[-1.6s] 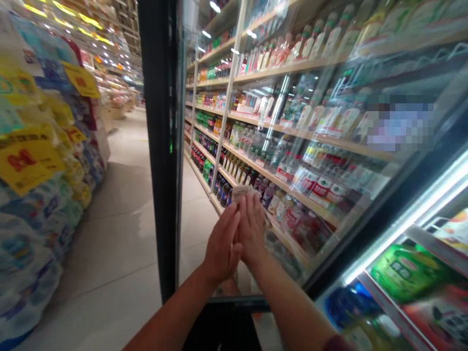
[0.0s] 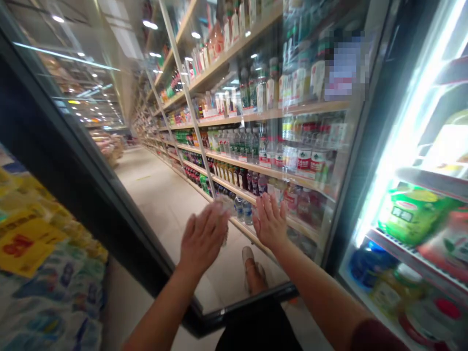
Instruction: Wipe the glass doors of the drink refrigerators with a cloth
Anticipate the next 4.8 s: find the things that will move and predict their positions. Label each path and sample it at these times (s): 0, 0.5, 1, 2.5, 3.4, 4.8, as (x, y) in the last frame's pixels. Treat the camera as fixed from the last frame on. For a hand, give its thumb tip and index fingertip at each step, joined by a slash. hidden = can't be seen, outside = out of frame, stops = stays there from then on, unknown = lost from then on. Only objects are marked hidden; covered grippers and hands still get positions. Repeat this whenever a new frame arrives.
beige cleaning cloth: (218, 213) (175, 243) (221, 198) (149, 194) (190, 168) (275, 193)
left hand: (223, 228)/(231, 212) (193, 246)/(173, 235) (230, 214)/(232, 194) (180, 214)/(151, 193) (215, 193)/(201, 169) (224, 222)/(217, 207)
right hand: (254, 216)/(259, 199) (261, 214)/(263, 197) (274, 206)/(280, 189) (279, 210)/(282, 193) (279, 210)/(281, 194) (271, 209)/(275, 187)

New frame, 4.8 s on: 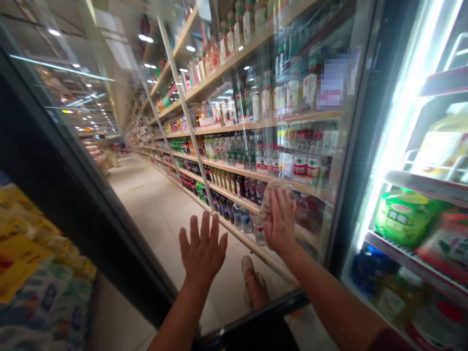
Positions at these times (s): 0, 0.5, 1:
beige cleaning cloth: (274, 201) (328, 180) (325, 166)
right hand: (271, 218)/(274, 195) (322, 193)/(336, 173) (314, 168)/(334, 151)

